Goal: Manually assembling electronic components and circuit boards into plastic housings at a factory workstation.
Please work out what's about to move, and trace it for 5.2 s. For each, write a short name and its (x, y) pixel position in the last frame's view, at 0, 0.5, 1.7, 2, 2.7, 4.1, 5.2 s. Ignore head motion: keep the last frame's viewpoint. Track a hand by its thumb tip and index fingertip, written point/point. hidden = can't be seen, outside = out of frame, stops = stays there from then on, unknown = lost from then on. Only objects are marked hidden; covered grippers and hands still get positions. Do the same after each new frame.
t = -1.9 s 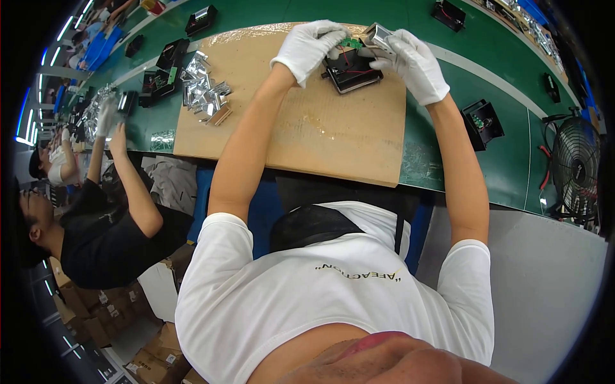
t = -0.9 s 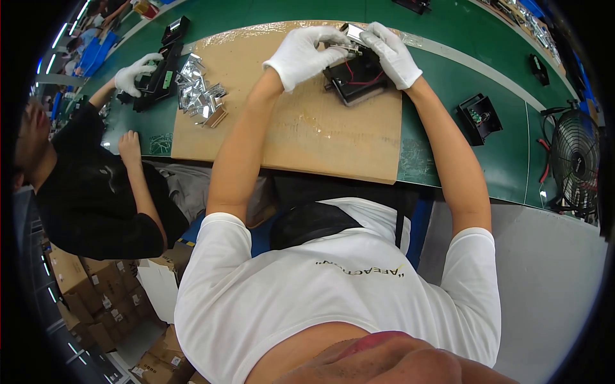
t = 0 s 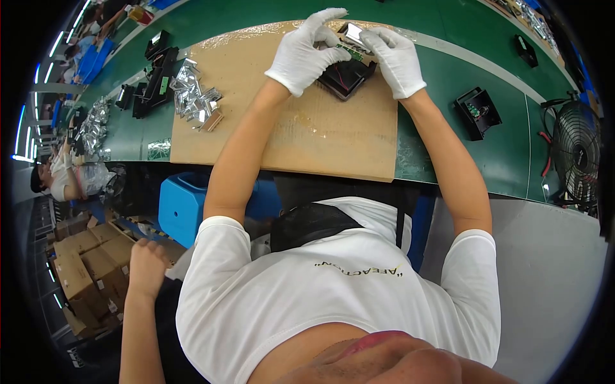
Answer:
black plastic housing with wired circuit board: (346, 73) (342, 71) (343, 58) (350, 64) (354, 75) (364, 79) (363, 81)
shiny silver reflector: (355, 36) (339, 28) (338, 19) (345, 31) (357, 48) (369, 55) (365, 62)
left hand: (342, 53)/(341, 17) (335, 40)/(327, 21) (332, 29)/(329, 14) (328, 39)/(331, 19) (342, 60)/(334, 31) (357, 92)/(350, 42) (359, 95)/(349, 54)
right hand: (362, 38)/(359, 37) (375, 17)/(374, 6) (349, 43)/(347, 39) (360, 52)/(353, 44) (373, 56)/(360, 35) (376, 67)/(371, 56) (372, 71)/(369, 66)

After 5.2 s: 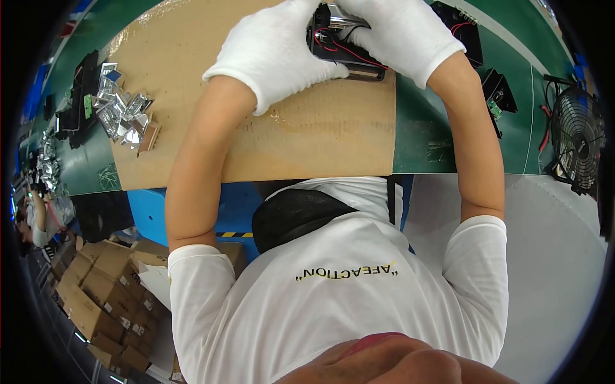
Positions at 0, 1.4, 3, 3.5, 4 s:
black plastic housing with wired circuit board: (348, 48) hidden outside stops
shiny silver reflector: (344, 16) hidden outside stops
black plastic housing with wired circuit board: hidden outside (338, 31) stops
shiny silver reflector: hidden hidden outside (381, 20) (387, 24)
left hand: (342, 66)/(319, 6) outside (314, 28)/outside unknown
right hand: (355, 28)/(350, 20) outside outside (389, 5)/(385, 5) (399, 15)/(391, 17)

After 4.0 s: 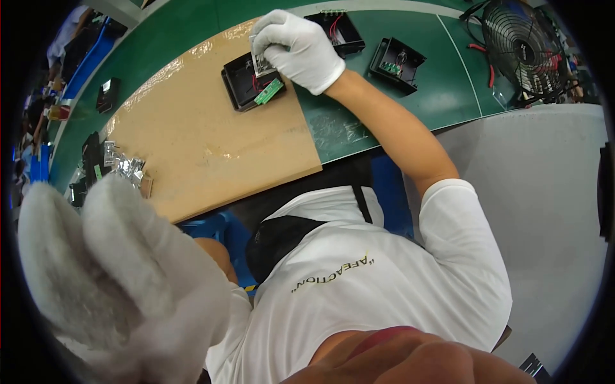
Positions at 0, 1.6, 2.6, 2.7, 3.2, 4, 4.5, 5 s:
black plastic housing with wired circuit board: (251, 81) (251, 81) (251, 81) (252, 80) (259, 75) (246, 83) (242, 98) (246, 105)
shiny silver reflector: (261, 60) (242, 65) (245, 40) (249, 37) (270, 19) (242, 35) (243, 52) (244, 63)
left hand: (167, 317)/(209, 352) (90, 82)/(88, 69) (167, 75)/(119, 50) (102, 113)/(75, 104) (264, 102)/(262, 89) (230, 77)/(232, 59) (229, 80)/(223, 66) (235, 83)/(226, 56)
right hand: (268, 49)/(259, 54) (249, 43)/(239, 45) (269, 50)/(256, 40) (261, 52)/(251, 43) (274, 28)/(276, 23) (250, 39)/(244, 37) (252, 49)/(245, 52) (244, 63)/(244, 66)

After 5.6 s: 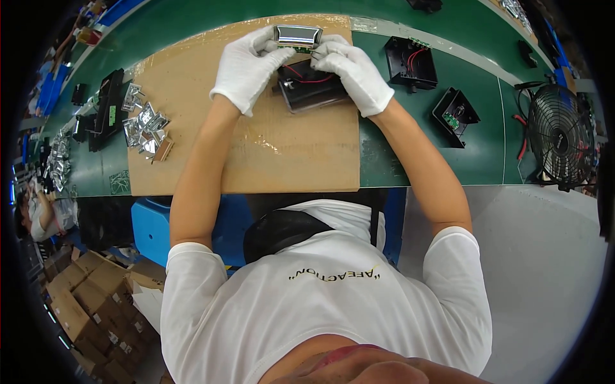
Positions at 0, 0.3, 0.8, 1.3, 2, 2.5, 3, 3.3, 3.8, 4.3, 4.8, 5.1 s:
black plastic housing with wired circuit board: (313, 85) (315, 87) (316, 93) (310, 100) (311, 97) (312, 97) (316, 97) (315, 97) (316, 97) (309, 99) (313, 101) (327, 104)
shiny silver reflector: (298, 36) (302, 43) (312, 49) (312, 57) (309, 64) (310, 67) (316, 62) (311, 63) (314, 67) (297, 78) hidden hidden
left hand: (287, 54)/(280, 31) (288, 65)/(284, 48) (292, 63)/(288, 53) (287, 72)/(285, 66) (308, 104)/(277, 70) (310, 118)/(274, 73) (309, 118)/(280, 76) (308, 119)/(279, 78) (303, 121)/(276, 78) (302, 111)/(276, 87) (300, 121)/(270, 87) (315, 122)/(295, 95)
right hand: (311, 64)/(304, 58) (322, 61)/(318, 59) (322, 72)/(321, 61) (324, 73)/(309, 49) (326, 76)/(308, 58) (324, 83)/(297, 59) (321, 79)/(297, 58) (320, 80)/(297, 57) (316, 84)/(305, 69) (307, 80)/(304, 69) (309, 78)/(310, 70) (310, 79)/(310, 74)

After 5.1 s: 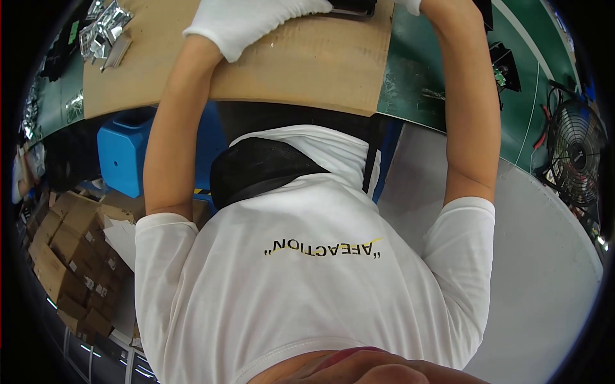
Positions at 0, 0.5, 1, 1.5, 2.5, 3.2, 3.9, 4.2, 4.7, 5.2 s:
black plastic housing with wired circuit board: (351, 6) outside outside outside outside hidden hidden hidden hidden hidden
black plastic housing with wired circuit board: hidden hidden hidden hidden hidden outside outside outside (336, 2) outside
left hand: (338, 14)/outside (312, 22)/outside (314, 9)/outside (324, 13)/outside outside outside (334, 9)/outside outside (333, 2)/outside outside

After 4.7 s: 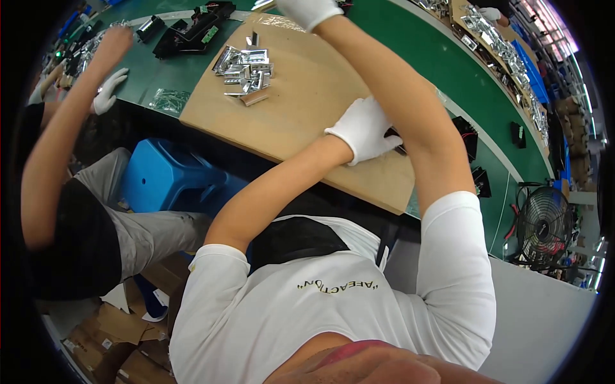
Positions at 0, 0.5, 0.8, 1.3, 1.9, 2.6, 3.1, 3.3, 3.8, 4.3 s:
black plastic housing with wired circuit board: (397, 139) (410, 137) (415, 139) (412, 124) (400, 119) (393, 118) (400, 121) stops
shiny silver reflector: (263, 5) (463, 91) (462, 96) (435, 97) (414, 103) (428, 92) (435, 90) (426, 97) (423, 99) (417, 100)
left hand: (396, 139)/(393, 119) (411, 130)/(409, 104) (420, 129)/(413, 116) (403, 105)/(408, 92) (407, 88)/(411, 79) (408, 87)/(408, 80) (408, 110)/(412, 78) (402, 109)/(407, 79) stops
right hand: outside (465, 99)/(469, 96) (465, 105)/(460, 90) (434, 109)/(429, 101) (416, 119)/(417, 114) (421, 94)/(423, 96) (430, 93)/(427, 93) (435, 99)/(427, 96) (432, 101)/(425, 99) (425, 103)/(417, 100)

